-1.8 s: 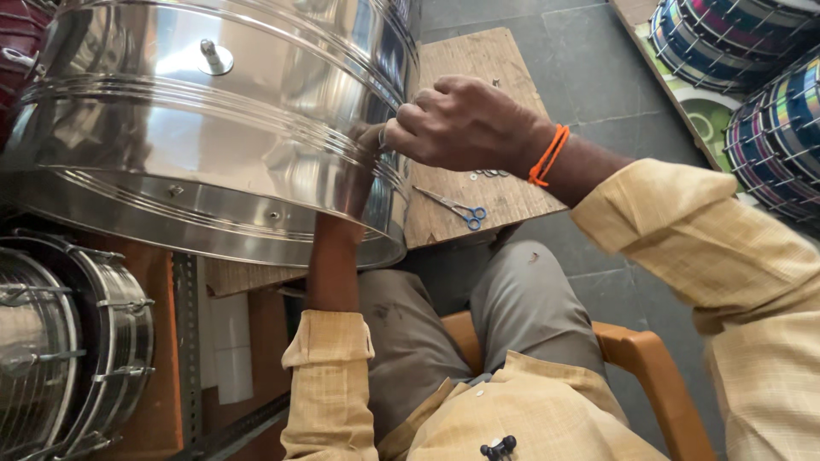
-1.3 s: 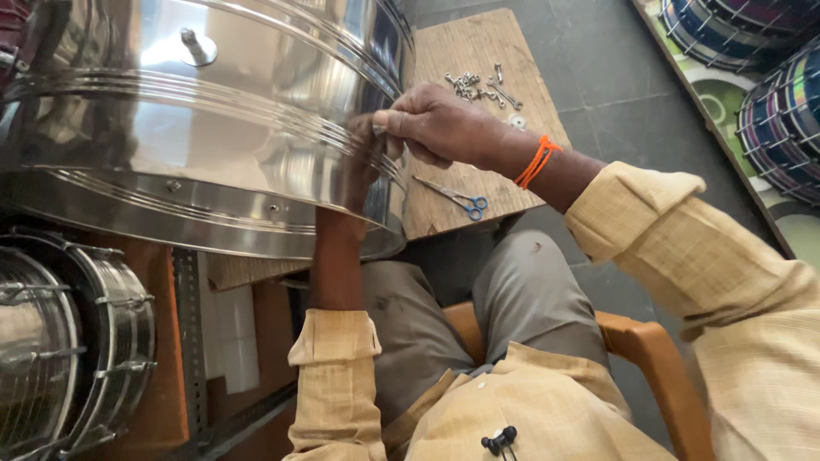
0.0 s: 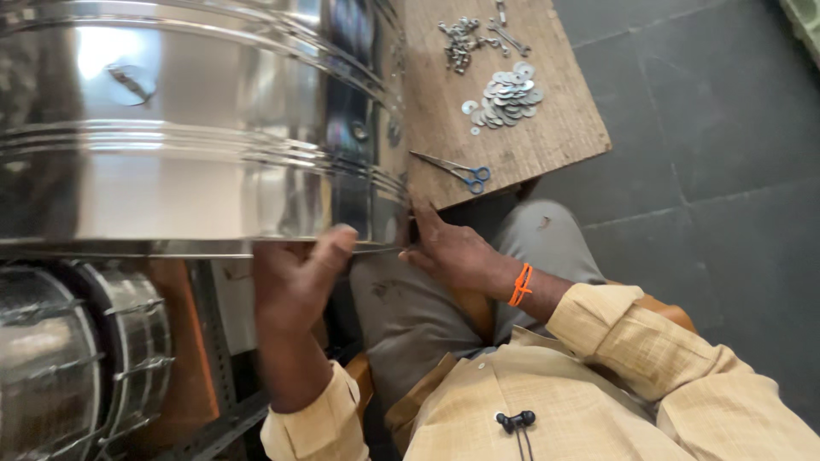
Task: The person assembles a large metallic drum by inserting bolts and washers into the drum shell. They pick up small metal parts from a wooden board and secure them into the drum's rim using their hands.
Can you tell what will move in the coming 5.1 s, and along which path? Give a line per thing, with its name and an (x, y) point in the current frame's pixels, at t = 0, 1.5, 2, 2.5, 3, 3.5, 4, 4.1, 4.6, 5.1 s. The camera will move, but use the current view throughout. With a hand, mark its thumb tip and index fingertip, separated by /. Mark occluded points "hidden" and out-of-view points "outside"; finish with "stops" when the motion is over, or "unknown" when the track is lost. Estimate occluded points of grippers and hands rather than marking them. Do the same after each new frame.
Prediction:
small steel eye bolt: hidden hidden (470, 43) (449, 257) (450, 276) (447, 276) (444, 275) (447, 270) stops
left hand: (342, 229)/(320, 202) (463, 291)/(461, 282) (454, 269)/(452, 254) (448, 266)/(444, 255) (448, 279)/(447, 272) (439, 278)/(441, 272) (431, 274)/(437, 268) (436, 273)/(440, 268) (441, 277)/(445, 269) (435, 275)/(442, 274)
right hand: (403, 257)/(416, 186) (479, 48)/(485, 44) (472, 55)/(473, 53) (455, 252)/(454, 256) (455, 266)/(455, 266) (450, 275)/(451, 271) (453, 271)/(452, 260) stops

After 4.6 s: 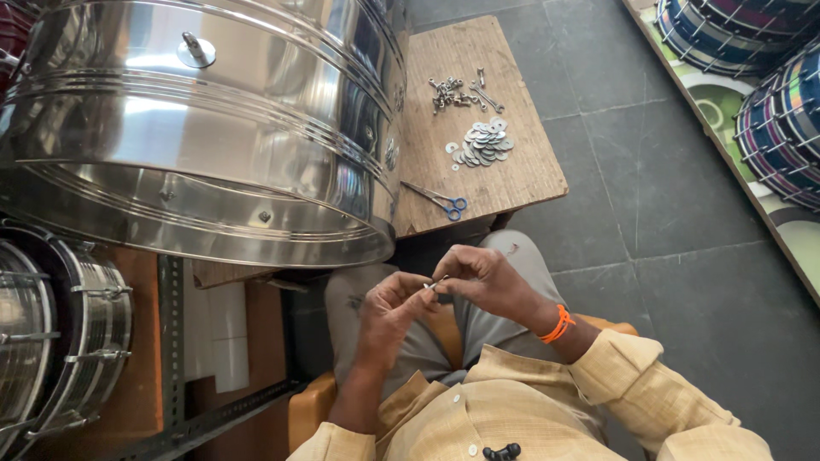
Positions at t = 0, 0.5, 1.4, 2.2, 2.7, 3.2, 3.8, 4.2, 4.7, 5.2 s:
small steel eye bolt: (434, 283) (434, 283) (428, 287) (443, 266) (479, 150) (524, 119) (519, 132) (488, 240) (472, 249) (476, 233)
flat metal washer: hidden hidden hidden hidden hidden hidden (497, 138) (459, 256) (438, 264) (428, 257)
left hand: (425, 289)/(429, 283) (419, 287)/(425, 287) (420, 292)/(421, 288) (401, 287)/(410, 286) (404, 299)/(407, 312) (405, 315)/(417, 310) (417, 310)/(429, 308) (452, 265)/(453, 258) (433, 265)/(435, 270) (420, 261)/(423, 264)
right hand: (440, 286)/(440, 280) (440, 284)/(441, 277) (435, 285)/(434, 281) (450, 265)/(443, 254) (483, 151)/(478, 150) (513, 124)/(510, 117) (504, 142)/(507, 135) (477, 249)/(476, 244) (468, 258)/(452, 241) (477, 242)/(459, 221)

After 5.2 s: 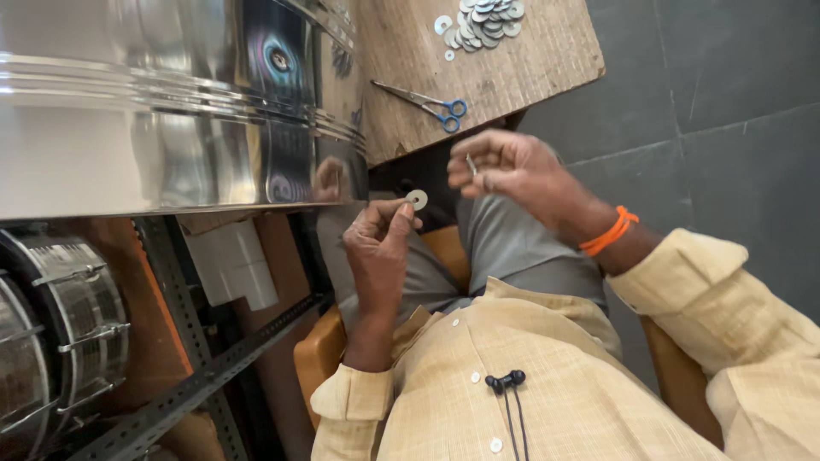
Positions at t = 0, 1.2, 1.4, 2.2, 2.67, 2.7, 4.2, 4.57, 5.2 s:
large shiny steel drum shell: (179, 105) (179, 105) (179, 105) (179, 105) (140, 61) (139, 60) (121, 44) (133, 41) (88, 17)
blue-handled scissors: (428, 106) (428, 106) (428, 106) (416, 76) (344, 45) (340, 37) (369, 73) (373, 20) (311, 43)
small steel eye bolt: (471, 165) (406, 240) (383, 257) (291, 251) hidden hidden hidden hidden hidden
flat metal washer: (416, 200) (402, 241) (382, 259) hidden hidden hidden hidden hidden hidden
left hand: (407, 207)/(412, 209) (386, 236)/(409, 228) (368, 245)/(394, 248) (324, 223)/(307, 245) (314, 169)/(277, 137) (313, 170)/(273, 132) (316, 170)/(312, 155) (316, 186)/(297, 155) (354, 139)/(322, 85)
right hand: (473, 178)/(450, 151) (418, 246)/(416, 222) (422, 153)/(426, 128) (472, 91)/(429, 54) (401, 48)/(363, 36) (394, 43)/(363, 30) (372, 74)/(354, 64) (350, 40)/(359, 28) (358, 105)/(360, 80)

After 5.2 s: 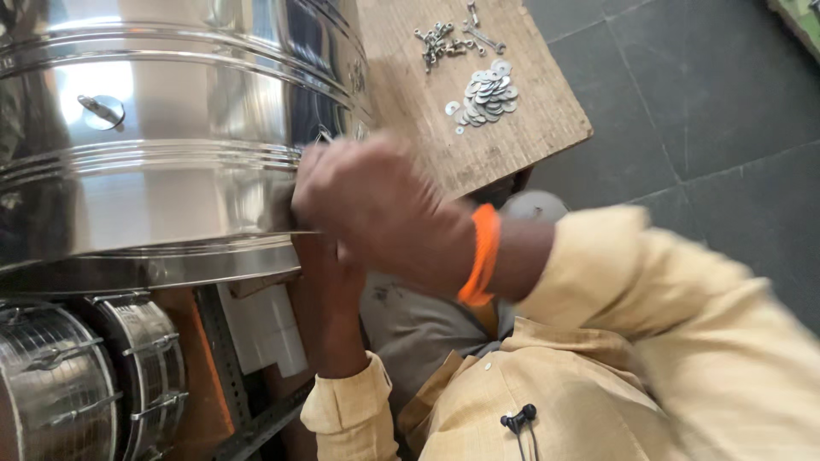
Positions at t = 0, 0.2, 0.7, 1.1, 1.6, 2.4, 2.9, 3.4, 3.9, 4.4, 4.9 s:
large shiny steel drum shell: (182, 141) (187, 140) (176, 155) (91, 169) stops
blue-handled scissors: (327, 138) (333, 132) (410, 152) (444, 161) (434, 177) stops
small steel eye bolt: hidden hidden hidden (343, 281) (401, 268) (372, 205) (347, 150) (318, 142) (323, 137) (327, 130) (323, 138)
flat metal washer: hidden hidden hidden hidden (402, 271) (378, 207) (356, 153) (313, 146) (319, 139) (322, 132) (317, 139)
left hand: (363, 205)/(336, 166) (355, 196)/(341, 165) (353, 197)/(341, 177) (321, 260)/(363, 265) (369, 255)/(401, 240) (414, 256)/(408, 227) (401, 319)/(389, 297) (346, 290)/(338, 273) (306, 210)/(291, 199) (327, 141)/(326, 122) (328, 139)/(331, 118)
right hand: (365, 178)/(365, 160) (352, 163)/(355, 157) (302, 127)/(294, 109) (453, 158)/(462, 153) (429, 278)/(422, 253) (428, 269)/(433, 255) (368, 151)/(358, 143) (328, 142)/(323, 130) (331, 139)/(320, 124) (331, 134)/(327, 119) (329, 143)/(325, 129)

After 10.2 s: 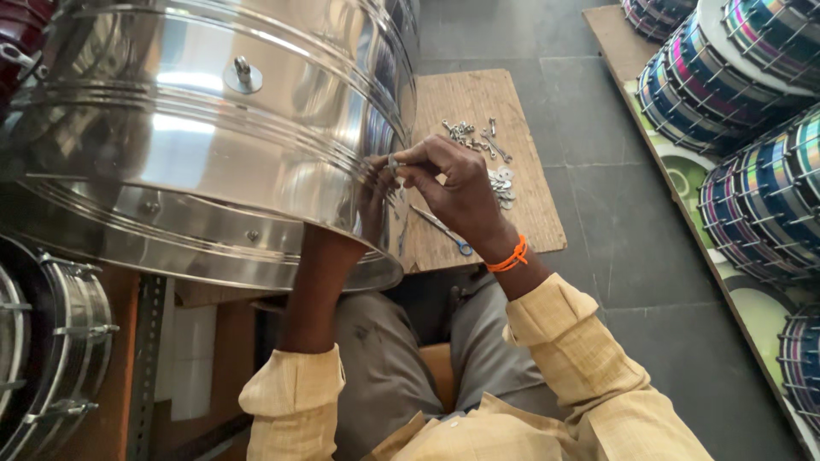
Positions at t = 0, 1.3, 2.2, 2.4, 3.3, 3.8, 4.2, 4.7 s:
left hand: (386, 175)/(383, 161) (383, 179)/(383, 167) (375, 174)/(388, 163) (355, 179)/(382, 161) (374, 175)/(377, 150) (382, 174)/(384, 152) (390, 174)/(395, 155) (371, 185)/(380, 159)
right hand: (404, 170)/(403, 160) (397, 175)/(397, 163) (398, 177)/(397, 161) (394, 179)/(400, 164) (398, 170)/(412, 186) (396, 167)/(410, 193) (396, 158)/(410, 187) (398, 186)/(412, 167)

